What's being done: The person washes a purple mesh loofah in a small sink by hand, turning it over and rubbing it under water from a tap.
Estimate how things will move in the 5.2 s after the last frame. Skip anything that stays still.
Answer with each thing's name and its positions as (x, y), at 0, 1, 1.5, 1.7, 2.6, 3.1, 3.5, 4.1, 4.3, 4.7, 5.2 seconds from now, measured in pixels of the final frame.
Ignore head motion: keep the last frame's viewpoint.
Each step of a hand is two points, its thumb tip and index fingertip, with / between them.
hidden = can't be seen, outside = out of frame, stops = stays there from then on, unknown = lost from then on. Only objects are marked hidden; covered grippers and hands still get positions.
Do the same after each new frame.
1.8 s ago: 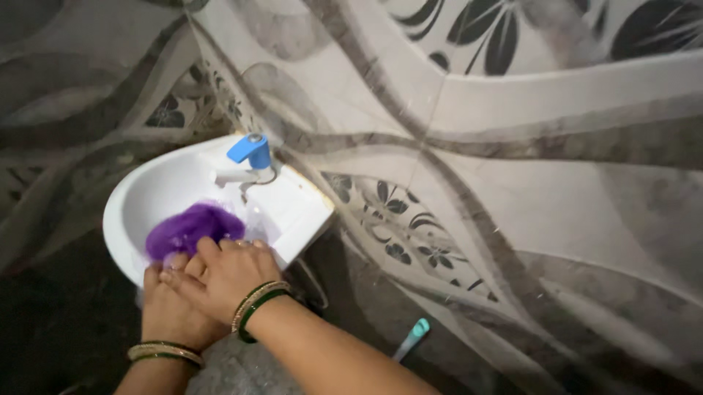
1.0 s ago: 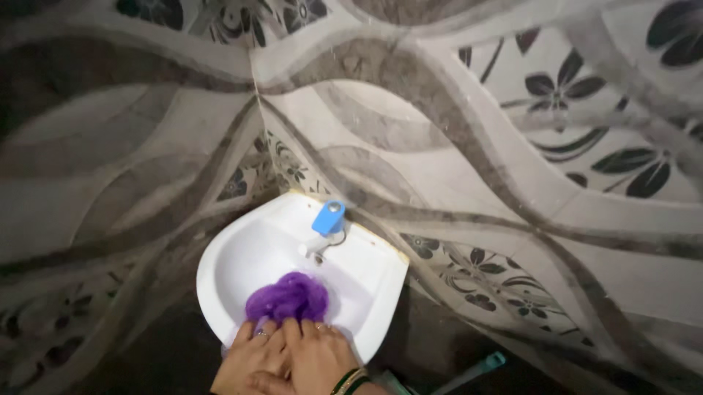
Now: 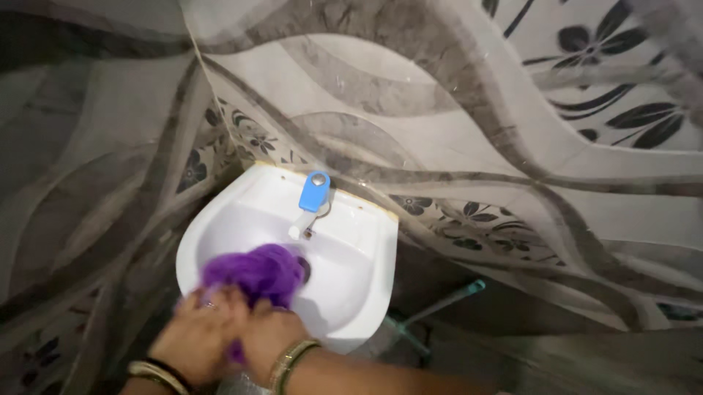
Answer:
purple mesh loofah: (253, 279) (321, 284) (185, 212) (220, 157) (204, 193) (160, 258) (180, 310) (249, 264) (259, 269) (273, 267) (269, 264)
left hand: (234, 348)/(243, 295) (352, 337)/(343, 295) (188, 258)/(191, 191) (228, 231)/(226, 183) (230, 243)/(213, 213) (229, 284)/(182, 254) (260, 318)/(203, 310) (292, 309)/(273, 251) (319, 295)/(275, 252) (293, 310)/(287, 279) (314, 277)/(292, 247)
right hand: (244, 354)/(237, 288) (365, 351)/(325, 284) (219, 247)/(190, 168) (236, 194)/(224, 150) (207, 231)/(201, 204) (187, 301)/(166, 276) (210, 336)/(192, 321) (336, 324)/(319, 277) (335, 306)/(333, 283) (331, 270)/(336, 260) (336, 261)/(336, 252)

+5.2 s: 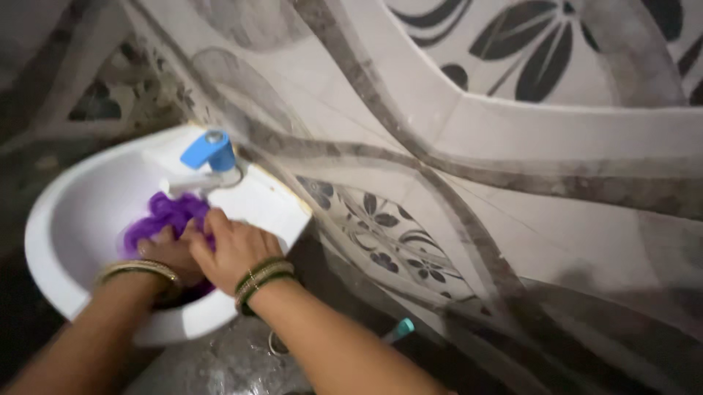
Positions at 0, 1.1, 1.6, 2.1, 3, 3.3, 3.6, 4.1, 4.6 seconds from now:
purple mesh loofah: (170, 233) (172, 249) (137, 236) (153, 232) (182, 253) (181, 233) (175, 252) (167, 237) (173, 232)
left hand: (221, 262)/(212, 224) (204, 289)/(197, 250) (146, 283)/(138, 237) (200, 270)/(170, 231) (191, 213)/(180, 204) (173, 187)/(166, 168) (218, 252)/(226, 236) (219, 230)/(219, 199) (236, 252)/(233, 217)
right hand: (198, 232)/(214, 226) (190, 224)/(211, 241) (192, 225)/(212, 243) (187, 226)/(209, 246) (190, 216)/(214, 239) (189, 216)/(215, 240) (189, 221)/(208, 240) stops

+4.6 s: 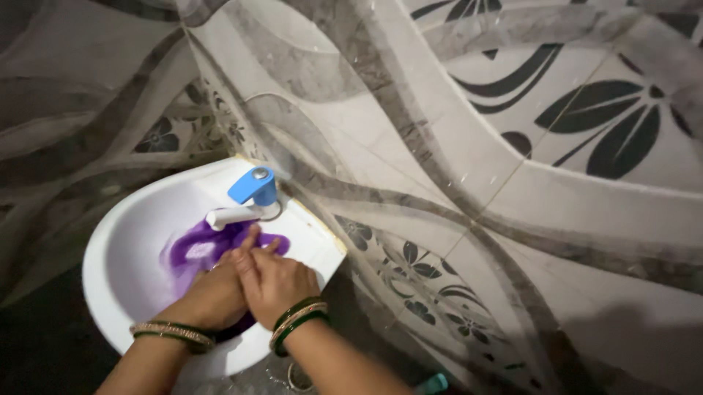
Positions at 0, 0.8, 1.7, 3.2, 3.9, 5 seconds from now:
left hand: (270, 283)/(269, 247) (237, 206)/(223, 211) (232, 199)/(231, 202) (225, 203)/(223, 203) (213, 227)/(219, 229) (208, 237)/(216, 232)

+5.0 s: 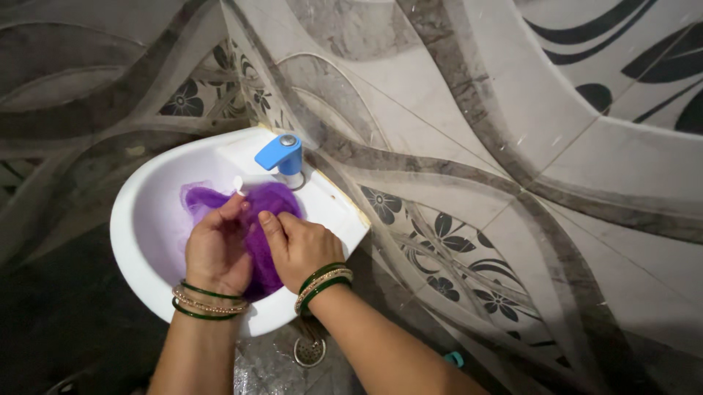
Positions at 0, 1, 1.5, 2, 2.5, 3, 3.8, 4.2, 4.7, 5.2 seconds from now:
left hand: (231, 203)/(239, 199) (237, 195)/(242, 197) (239, 199)/(242, 198) (247, 200)/(246, 194) (252, 209)/(247, 195) (214, 194)/(179, 194) (240, 195)/(246, 195) (238, 196)/(246, 196) (233, 185)/(253, 190) (234, 191)/(249, 196)

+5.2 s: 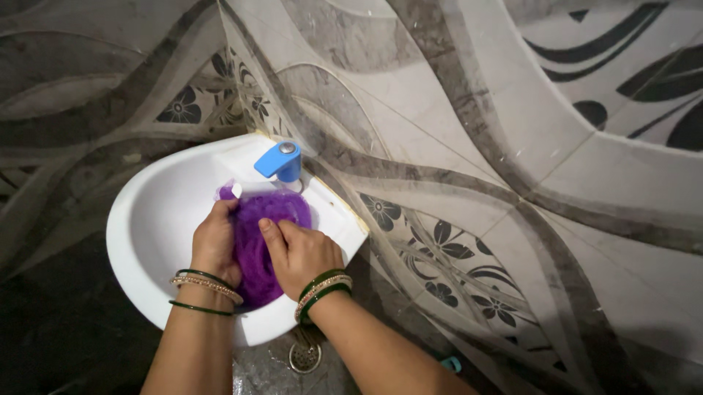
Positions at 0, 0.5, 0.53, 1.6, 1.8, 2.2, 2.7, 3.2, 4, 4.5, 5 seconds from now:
purple mesh loofah: (257, 238) (258, 238) (258, 238) (256, 241) (256, 240) (256, 239) (256, 239) (258, 240) (259, 242) (260, 239) (243, 258)
left hand: (234, 200)/(249, 204) (234, 201)/(248, 204) (234, 200)/(247, 205) (229, 200)/(242, 203) (237, 206)/(244, 205) (235, 203)/(237, 202) (239, 203)/(245, 206) (242, 207)/(247, 206) (247, 211)/(248, 206) (265, 218)/(254, 213) (252, 260)/(248, 236)

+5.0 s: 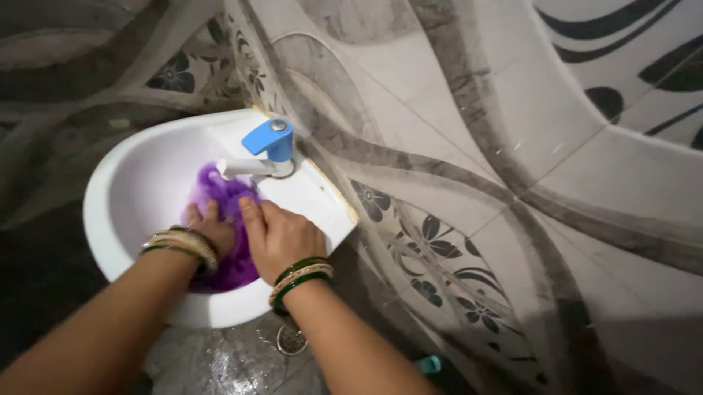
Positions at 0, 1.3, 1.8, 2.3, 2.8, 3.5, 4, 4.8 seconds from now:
purple mesh loofah: (225, 230) (210, 232) (200, 197) (203, 185) (202, 186) (233, 245) (189, 184) (182, 184)
left hand: (234, 234)/(234, 209) (219, 241)/(193, 179) (209, 250)/(209, 196) (200, 254)/(201, 202) (180, 238)/(201, 190) (214, 289)/(223, 262) (164, 176)/(154, 129) (185, 191)/(220, 158)
right hand: (244, 199)/(259, 223) (251, 207)/(267, 228) (244, 205)/(263, 225) (239, 212)/(267, 237) (236, 215)/(262, 245) (230, 223)/(261, 244) (172, 278)/(208, 209) (197, 261)/(209, 216)

